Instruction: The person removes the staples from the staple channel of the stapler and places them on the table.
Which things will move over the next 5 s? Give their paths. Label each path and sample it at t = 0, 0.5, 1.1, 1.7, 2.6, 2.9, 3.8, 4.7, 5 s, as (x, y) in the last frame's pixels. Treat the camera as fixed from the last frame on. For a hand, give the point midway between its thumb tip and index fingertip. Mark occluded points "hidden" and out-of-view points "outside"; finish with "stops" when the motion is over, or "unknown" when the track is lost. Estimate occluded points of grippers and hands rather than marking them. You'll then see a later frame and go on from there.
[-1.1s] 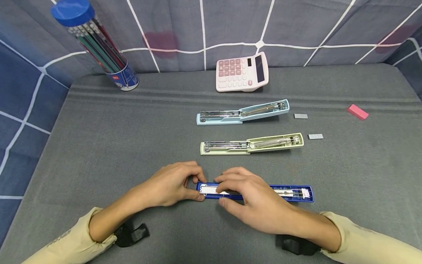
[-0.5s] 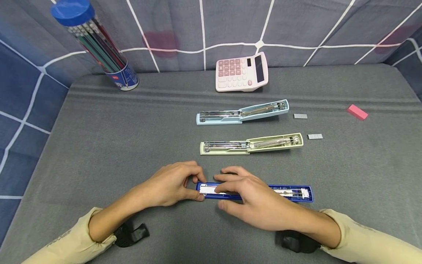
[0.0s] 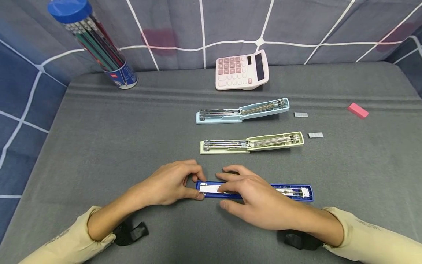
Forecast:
silver strip of staples: (212, 188) (212, 189) (208, 188) hidden hidden hidden (225, 181) (277, 168) (296, 159)
right hand: (216, 201) (215, 201) (214, 202) (204, 201) (199, 198) (201, 196) (217, 183) (267, 173) (287, 161)

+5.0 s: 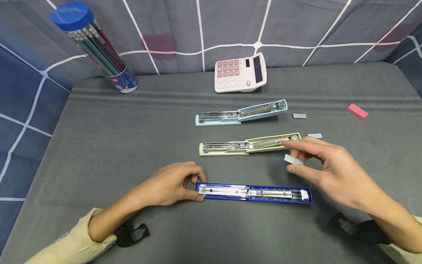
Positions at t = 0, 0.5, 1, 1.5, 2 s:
silver strip of staples: (293, 160) (317, 160) stops
right hand: (284, 162) (310, 165) (312, 163) stops

